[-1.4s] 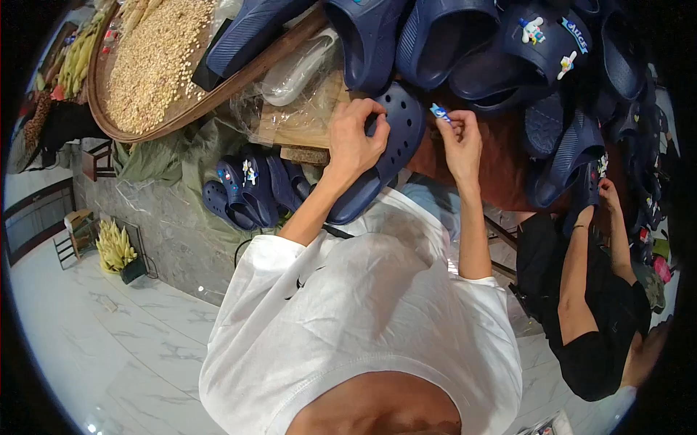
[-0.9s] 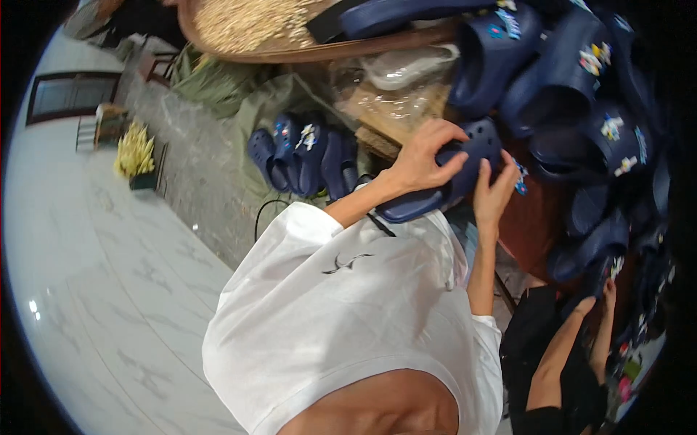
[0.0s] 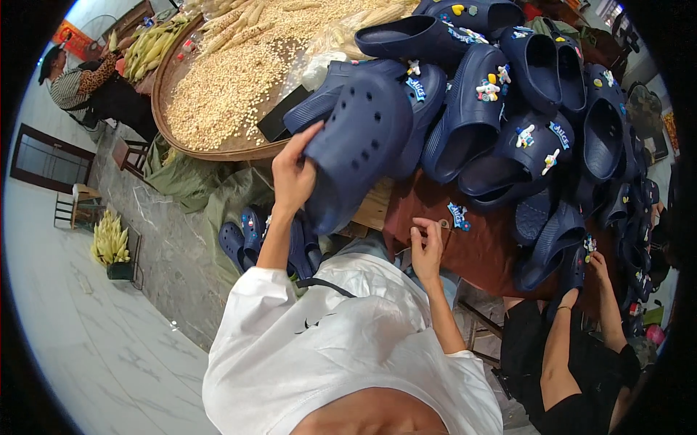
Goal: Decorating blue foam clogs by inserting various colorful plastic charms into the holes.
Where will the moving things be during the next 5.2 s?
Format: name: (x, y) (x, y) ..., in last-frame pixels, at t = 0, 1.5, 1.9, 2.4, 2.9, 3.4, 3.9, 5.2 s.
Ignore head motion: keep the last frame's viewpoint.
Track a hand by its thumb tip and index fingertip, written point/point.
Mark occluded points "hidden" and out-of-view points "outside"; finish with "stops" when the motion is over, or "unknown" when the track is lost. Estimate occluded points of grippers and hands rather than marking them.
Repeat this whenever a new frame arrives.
navy foam clog: (351, 147) (372, 141) stops
navy foam clog: (468, 109) (467, 117) (427, 219) (414, 231) (414, 231) (418, 233) (417, 233) (417, 242)
white and yellow character charm: (487, 91) (487, 91) (487, 91) (487, 91) (418, 204) (412, 205) (406, 206) (443, 205)
light blue charm: hidden hidden hidden (438, 220) (437, 235) (444, 235) hidden hidden
left hand: (310, 160)/(319, 125) (373, 197)/(381, 176) (379, 220)/(393, 210) (402, 219)/(408, 205) (423, 215)/(413, 189) (408, 201)/(409, 192) (415, 215)/(403, 206) (443, 212)/(446, 209)
right hand: (416, 228)/(416, 221) (492, 132)/(498, 117) (441, 228)/(446, 217) (417, 239)/(425, 232) (434, 222)/(443, 224) (450, 227)/(452, 229) (450, 221)/(454, 218) (442, 220)/(445, 211)

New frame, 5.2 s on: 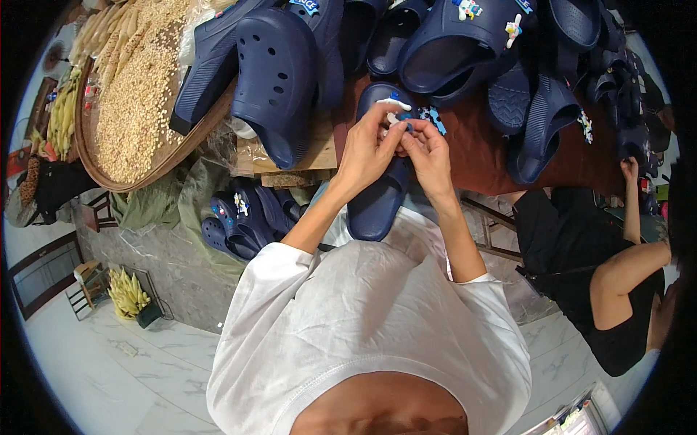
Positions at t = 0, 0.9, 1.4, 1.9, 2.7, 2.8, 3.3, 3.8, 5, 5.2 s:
navy foam clog: (381, 169) (381, 160) (379, 159) (382, 162) (380, 170) (380, 170) (378, 162) (374, 166) (365, 133) (298, 51)
blue flower charm: (396, 118) (396, 118) (412, 118) (425, 119) hidden hidden hidden hidden hidden hidden
small yellow charm: (363, 118) (363, 118) (370, 116) (377, 117) (393, 119) (395, 119) hidden hidden hidden hidden
white puppy charm: (394, 102) (394, 102) (394, 102) (394, 102) (394, 102) (394, 102) (394, 102) (385, 111) (418, 129) hidden
left hand: (398, 126)/(401, 120) (374, 130)/(360, 107) (384, 114)/(355, 96) (379, 113)/(361, 101) (381, 126)/(380, 121) (384, 136)/(379, 120) (359, 175)/(380, 149) (357, 172)/(377, 149) (325, 165)/(330, 116) (256, 88)/(243, 26)
right hand: (402, 134)/(401, 123) (402, 125)/(422, 116) (406, 115)/(417, 106) (427, 124)/(435, 110) (383, 135)/(385, 117) (399, 126)/(400, 113) (406, 117)/(417, 102) (377, 109)/(395, 102) (431, 135)/(435, 124) (429, 137)/(433, 127)

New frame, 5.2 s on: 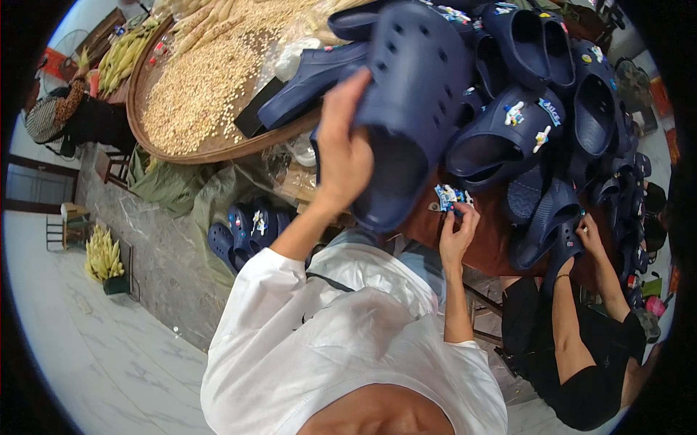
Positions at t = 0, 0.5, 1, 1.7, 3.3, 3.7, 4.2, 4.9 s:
navy foam clog: (403, 114) (356, 42) (347, 52) (328, 61) (333, 76) stops
navy foam clog: (504, 136) (504, 136) (506, 134) (431, 187) (417, 210) stops
white and yellow character charm: (541, 138) (541, 138) (541, 138) (541, 138) (437, 187) (449, 197) hidden hidden
white and blue character charm: (514, 114) (514, 114) (514, 114) (514, 114) (400, 195) (398, 191) (398, 191) (418, 193)
left hand: (352, 126)/(367, 76) (332, 25)/(321, 11) (333, 38)/(309, 25) (316, 56)/(300, 45) (412, 199)/(403, 174) (405, 196)/(390, 178) (405, 198)/(384, 194) (410, 190)/(404, 191)
right hand: (452, 213)/(458, 205) (462, 196)/(470, 187) (493, 152)/(510, 156) (437, 208)/(451, 198) (427, 190)/(445, 194) (454, 197)/(456, 199) (438, 209)/(441, 203) (429, 203)/(436, 188)

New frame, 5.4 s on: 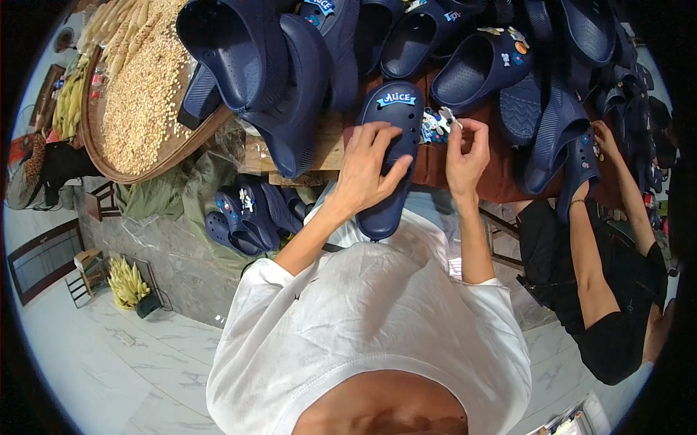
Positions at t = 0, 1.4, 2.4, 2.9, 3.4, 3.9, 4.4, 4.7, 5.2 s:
navy foam clog: (388, 159) (388, 160) (384, 162) (387, 160) (378, 166) (277, 235) (261, 249) (277, 228) (290, 213)
blue Alice banner charm: (396, 98) (391, 96) (388, 97) (419, 93) (438, 117) stops
left hand: (405, 159)/(400, 132) (382, 161)/(400, 137) (384, 161)/(399, 137) (382, 162)/(401, 139) (377, 165)/(395, 148) (303, 248)/(316, 241) (273, 253)/(278, 236) (286, 235)/(290, 221) (308, 231)/(308, 215)
right hand: (452, 126)/(456, 123) (389, 100)/(403, 89) (381, 100)/(397, 88) (421, 94)/(429, 95) (440, 124)/(444, 114) (409, 134)/(407, 126) (401, 144)/(398, 137) (401, 149)/(398, 143) (399, 152)/(394, 147)

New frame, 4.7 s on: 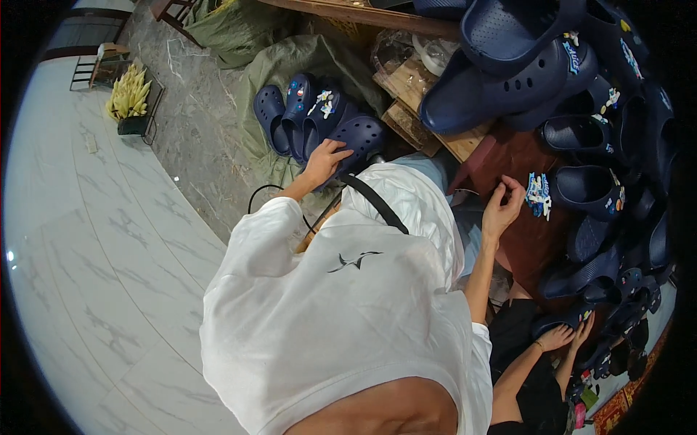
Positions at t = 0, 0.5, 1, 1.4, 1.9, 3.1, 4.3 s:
navy foam clog: (344, 150) (353, 146) (359, 146) stops
small navy foam clog: (321, 117) (321, 117) (316, 124) (319, 106) (485, 195) (504, 194) (513, 194)
white and blue character charm: hidden hidden hidden hidden (434, 207) (536, 202) hidden
white character charm: hidden hidden hidden hidden (447, 147) (490, 160) (484, 154)
left hand: (336, 161)/(352, 152) (349, 172)/(360, 159) (309, 117)/(307, 124) (288, 105)/(295, 103) (401, 174)/(422, 160) (504, 174)/(488, 149) (484, 148)/(488, 150)
right hand: (503, 185)/(504, 178) (500, 185)/(500, 179) (498, 186)/(500, 179) (496, 187)/(497, 181) (504, 193)/(509, 187) (514, 178)/(519, 188) (494, 186)/(516, 183)

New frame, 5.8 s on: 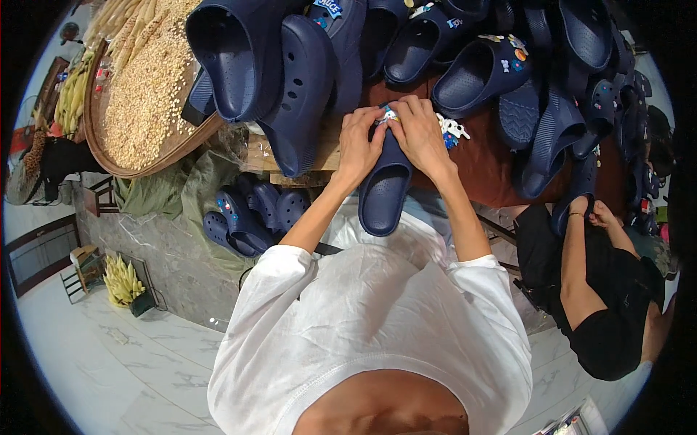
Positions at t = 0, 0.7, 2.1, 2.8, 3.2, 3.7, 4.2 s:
long white character charm: (389, 114) (408, 113) hidden hidden hidden hidden hidden
left hand: (383, 125)/(381, 112) (384, 125)/(380, 113) (392, 121)/(377, 120) (402, 127)/(377, 116) (392, 123)/(377, 117) stops
right hand: (392, 121)/(392, 103) (401, 119)/(407, 111) (407, 118)/(425, 118) (405, 115)/(426, 126) (411, 113)/(424, 126) (434, 121)/(444, 119) (407, 142)/(409, 138)

